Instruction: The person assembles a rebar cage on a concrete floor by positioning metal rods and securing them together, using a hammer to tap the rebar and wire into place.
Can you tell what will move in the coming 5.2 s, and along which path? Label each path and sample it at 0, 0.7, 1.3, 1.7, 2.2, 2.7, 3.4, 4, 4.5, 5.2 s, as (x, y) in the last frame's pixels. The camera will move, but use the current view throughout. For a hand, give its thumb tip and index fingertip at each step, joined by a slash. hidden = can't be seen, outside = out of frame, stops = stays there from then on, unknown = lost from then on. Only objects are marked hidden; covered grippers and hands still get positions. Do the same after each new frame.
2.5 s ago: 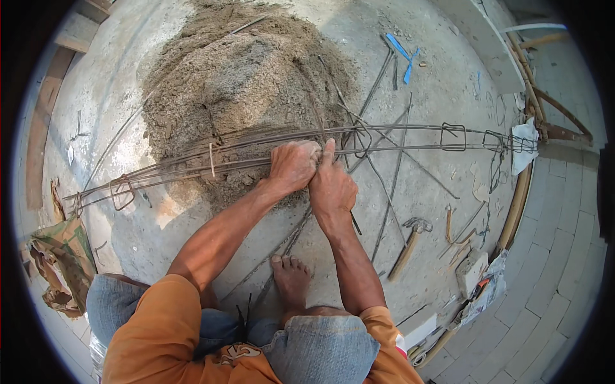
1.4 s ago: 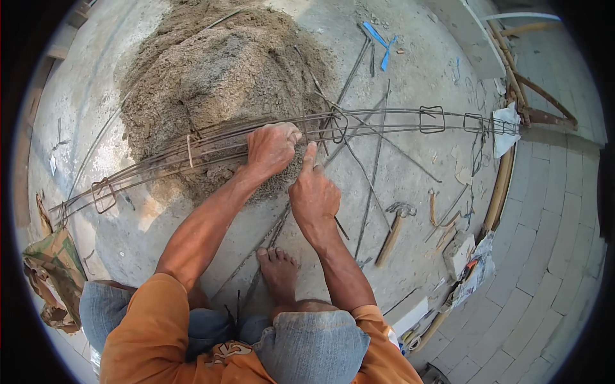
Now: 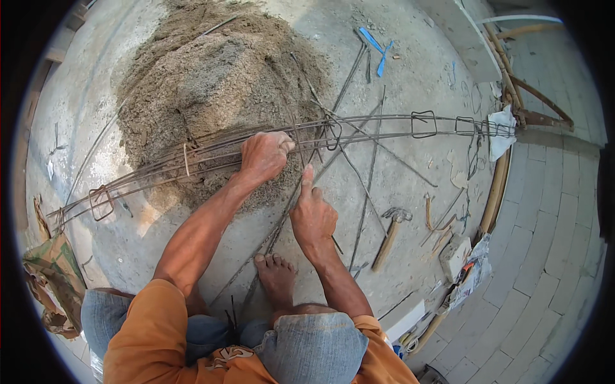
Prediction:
long rebar cage with stirrups: (307, 134) (311, 129) (306, 129) (300, 131) (284, 131) (307, 123) (265, 124) (272, 62) (348, 67) (307, 56)
orange metal chisel: (322, 219) (327, 211) (327, 223) (330, 236) stops
left hand: (291, 138)/(290, 139) (293, 128)/(290, 127) (287, 133)/(285, 127) (284, 135)/(282, 125) (158, 150)/(156, 154) (165, 157)/(157, 167) (153, 158)/(143, 155) (98, 101)/(90, 107) (65, 103)/(55, 116) (58, 118)/(49, 139)
right hand: (303, 187)/(313, 154) (312, 188)/(323, 155) (333, 223)/(343, 205) (302, 134)/(306, 128) (308, 127)/(314, 125) (339, 115)/(344, 110) (345, 108)/(349, 103) (355, 62)/(370, 40) (436, 86)/(453, 76) (389, 219)/(392, 223)

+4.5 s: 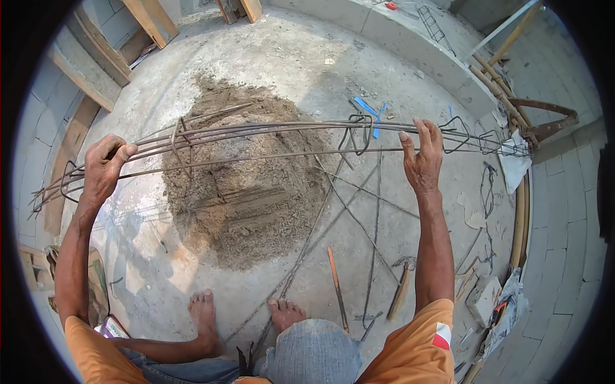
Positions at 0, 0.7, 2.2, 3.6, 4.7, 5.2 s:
long rebar cage with stirrups: (312, 134) (308, 134) (311, 172) (312, 189) (371, 183) (371, 183)
wooden-handled claw hammer: (401, 286) (405, 281) (376, 170) (386, 305) (392, 302) (392, 302)
left hand: (130, 146)/(120, 152) (121, 155)/(110, 166) (149, 196)/(135, 202) (190, 212)/(183, 213) unknown
right hand: (400, 133)/(414, 119) (400, 270)/(405, 274) (375, 170)/(389, 165) (390, 295)/(399, 295) outside (491, 355)/(483, 363)

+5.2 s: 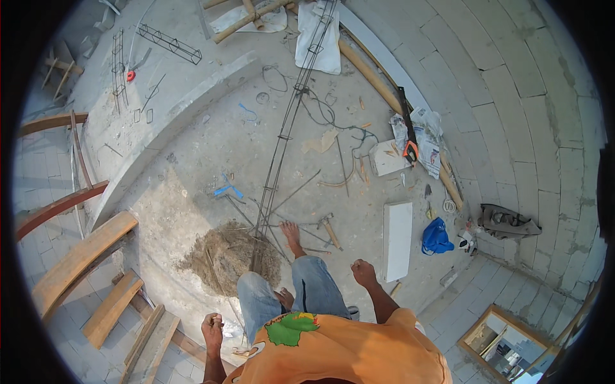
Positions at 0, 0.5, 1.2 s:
left hand: (219, 313)/(219, 314) (191, 283)/(194, 284) (116, 180)/(118, 182)
right hand: (351, 262)/(355, 263) (347, 248)/(352, 250) (250, 142)/(256, 147)

